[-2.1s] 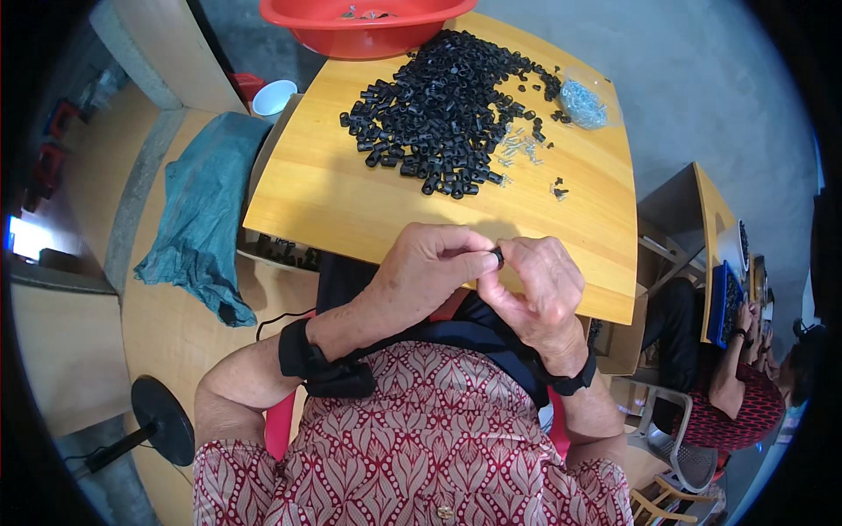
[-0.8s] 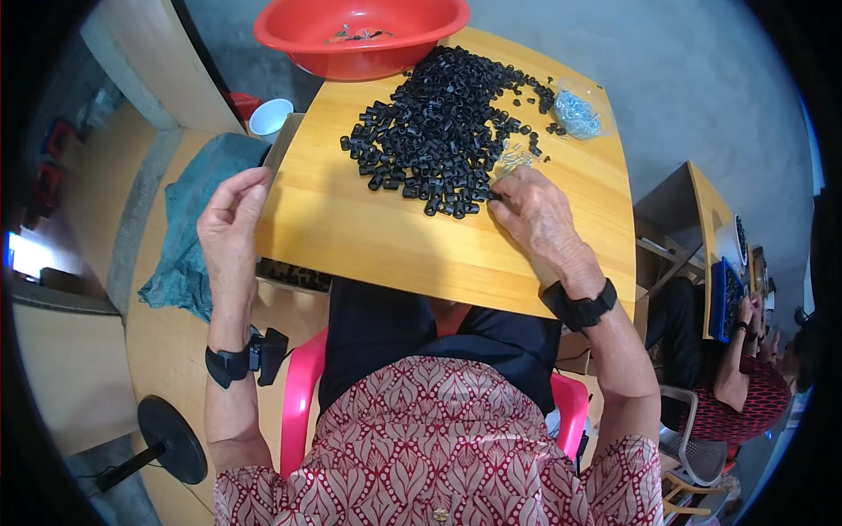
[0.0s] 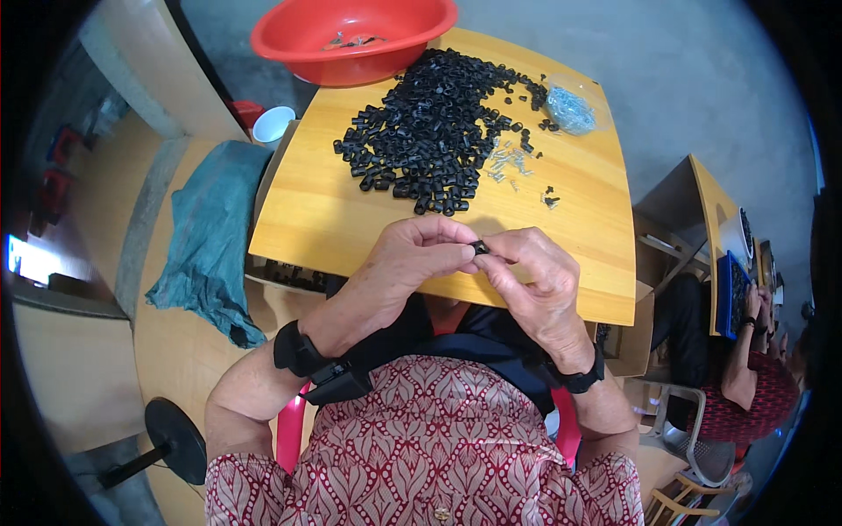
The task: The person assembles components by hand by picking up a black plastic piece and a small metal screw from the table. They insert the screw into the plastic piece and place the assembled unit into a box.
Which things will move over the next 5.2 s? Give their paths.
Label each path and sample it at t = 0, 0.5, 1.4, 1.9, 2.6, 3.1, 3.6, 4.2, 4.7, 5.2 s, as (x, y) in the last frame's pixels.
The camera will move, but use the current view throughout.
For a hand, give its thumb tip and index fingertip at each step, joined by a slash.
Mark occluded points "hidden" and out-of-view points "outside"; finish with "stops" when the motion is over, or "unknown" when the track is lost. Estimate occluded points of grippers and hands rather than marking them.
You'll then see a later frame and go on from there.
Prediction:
black plastic barrel piece: (479, 247) (485, 235) (487, 233) (493, 232) (487, 236) (476, 233) (477, 234) (490, 230) (505, 261) (504, 262)
small silver metal spring: hidden hidden (534, 194) (505, 234) hidden hidden hidden hidden hidden hidden
small black plastic plunger: hidden hidden hidden hidden hidden hidden hidden (527, 207) (520, 259) (521, 261)
left hand: (468, 253)/(476, 245) (479, 236)/(482, 231) (483, 243)/(487, 235) (488, 244)/(492, 232) (483, 249)/(485, 237) (473, 245)/(474, 235) (473, 247)/(474, 235) (484, 243)/(487, 230) (501, 274)/(506, 257) (501, 276)/(507, 256)
right hand: (486, 262)/(489, 247) (498, 248)/(500, 236) (537, 199)/(539, 198) (511, 244)/(511, 229) (510, 245)/(506, 224) (553, 136)/(551, 131) (551, 168)/(552, 162) (535, 213)/(538, 209) (527, 271)/(527, 253) (526, 275)/(529, 255)

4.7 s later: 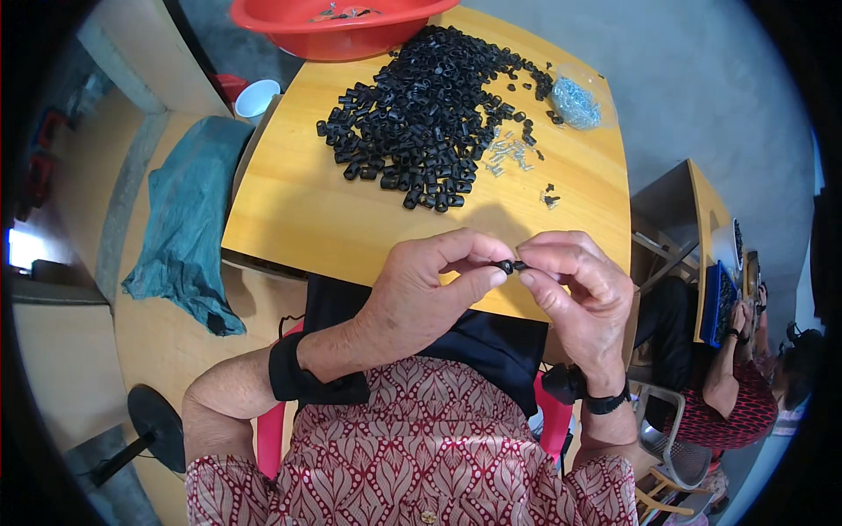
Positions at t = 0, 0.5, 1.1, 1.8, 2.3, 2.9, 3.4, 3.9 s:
black plastic barrel piece: (504, 267) (505, 270) (502, 268) (508, 262) (513, 265) (511, 276) (507, 290) (511, 275)
small black plastic plunger: (520, 266) (521, 268) (510, 266) hidden hidden (520, 271) (513, 284) hidden
left hand: (497, 279)/(503, 260) (497, 282)/(505, 260) (493, 280)/(496, 263) (499, 270)/(504, 264) (508, 273)/(512, 264) (506, 287)/(506, 288) (495, 301)/(491, 300) (503, 284)/(507, 269)
right hand: (526, 279)/(528, 260) (525, 283)/(531, 263) (510, 282)/(516, 261) (496, 290)/(520, 254) (503, 281)/(525, 260) (509, 288)/(531, 272) (504, 301)/(526, 286) (510, 287)/(528, 279)

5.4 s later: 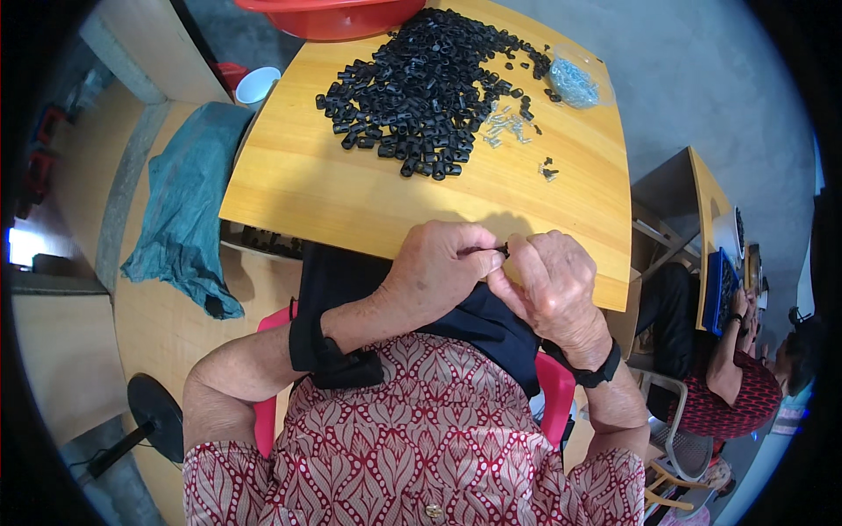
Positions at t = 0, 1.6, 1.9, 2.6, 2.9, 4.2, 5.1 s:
black plastic barrel piece: (501, 250) (509, 247) (511, 253) (479, 204) (451, 191) (466, 180) (486, 236)
small black plastic plunger: hidden (516, 246) (515, 280) hidden hidden hidden hidden
left hand: (492, 260)/(489, 256) (502, 259)/(507, 249) (506, 259)/(513, 249) (477, 208)/(482, 197) (450, 200)/(458, 187) (465, 185)/(463, 168) (485, 243)/(486, 230)
right hand: (500, 265)/(518, 252) (525, 258)/(520, 239) (531, 263)/(532, 249) (456, 321)/(445, 299) (461, 326)/(452, 296) (509, 273)/(506, 264) (476, 232)/(474, 225)

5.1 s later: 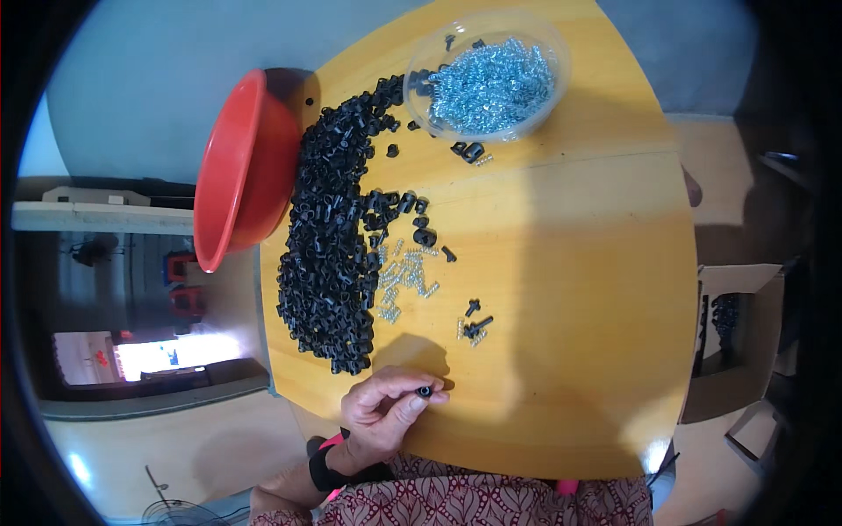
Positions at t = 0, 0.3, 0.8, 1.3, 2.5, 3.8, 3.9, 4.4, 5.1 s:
black plastic barrel piece: (424, 392) (432, 364) (424, 435) (370, 481) (375, 465) (386, 444) (387, 443) (393, 431) (386, 440)
small black plastic plunger: hidden hidden (741, 434) (387, 488) (377, 467) hidden hidden hidden hidden
left hand: (420, 401)/(425, 385) (428, 374)/(432, 359) (416, 438)/(425, 429) (363, 485)/(378, 479) (376, 466)/(383, 453) (377, 444)/(397, 435) (377, 443)/(397, 435) (387, 437)/(408, 423) (387, 442)/(398, 427)
right hand: (543, 277)/(541, 266) (619, 323)/(620, 310) (724, 441)/(726, 438) (397, 496)/(384, 489) (384, 479)/(366, 476) (393, 443)/(368, 445) (394, 443)/(370, 443) (402, 435)/(377, 433) (395, 456)/(378, 454)

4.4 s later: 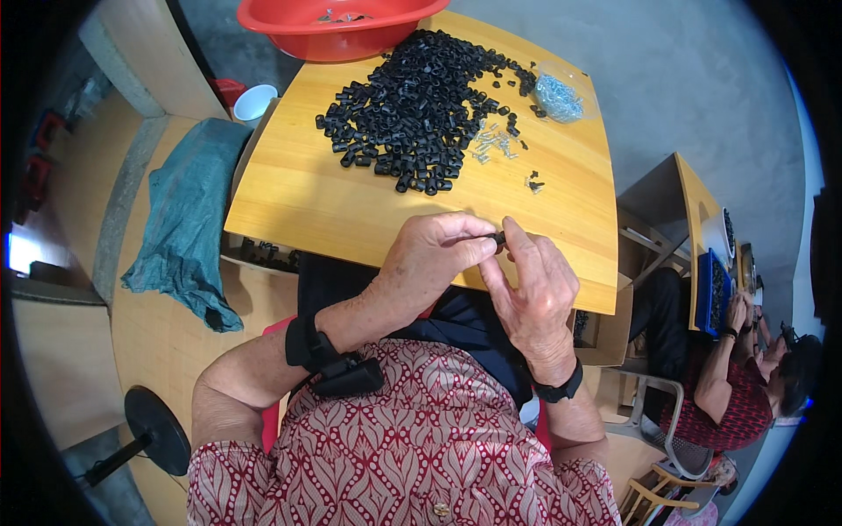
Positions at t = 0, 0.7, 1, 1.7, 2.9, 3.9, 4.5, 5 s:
black plastic barrel piece: (496, 239) (494, 245) (494, 246) (510, 256) (196, 121) hidden hidden hidden
left hand: (490, 246)/(495, 242) (488, 252)/(492, 242) (489, 255)/(493, 245) (494, 255)/(497, 244) (197, 126)/(199, 111) (457, 176)/(469, 176) (484, 160)/(491, 162) (499, 147)/(501, 131)
right hand: (489, 254)/(509, 223) (506, 259)/(512, 242) (501, 264)/(510, 239) (508, 267)/(524, 245) (510, 230)/(513, 210) (525, 133)/(524, 128) (514, 142)/(513, 135) (507, 163)/(505, 150)

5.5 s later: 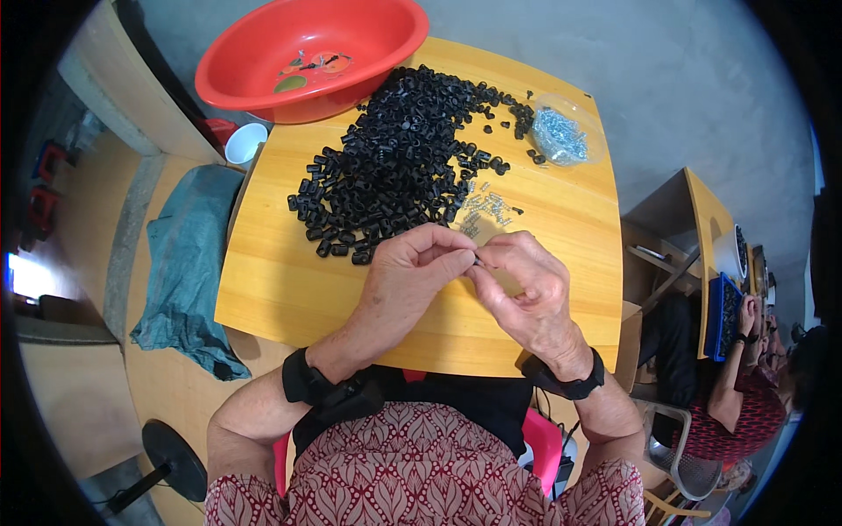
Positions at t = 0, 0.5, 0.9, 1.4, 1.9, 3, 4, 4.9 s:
black plastic barrel piece: (475, 260) (464, 268) (433, 255) (425, 254) (441, 261) (430, 265) (438, 275) (441, 268)
small black plastic plunger: (531, 153) (531, 153) (531, 153) (531, 153) (531, 153) (531, 153) hidden (454, 275)
left hand: (467, 257)/(471, 244) (459, 266)/(466, 261) (428, 258)/(435, 250) (424, 257)/(429, 248) (445, 271)/(448, 257) (429, 272)/(433, 260) (431, 286)/(439, 273) (452, 269)/(451, 251)
right hand: (478, 273)/(482, 259) (474, 282)/(477, 267) (496, 208)/(495, 200) (472, 208)/(477, 200) (461, 270)/(457, 253) (583, 196)/(583, 190) (518, 165)/(517, 158) (462, 279)/(451, 241)

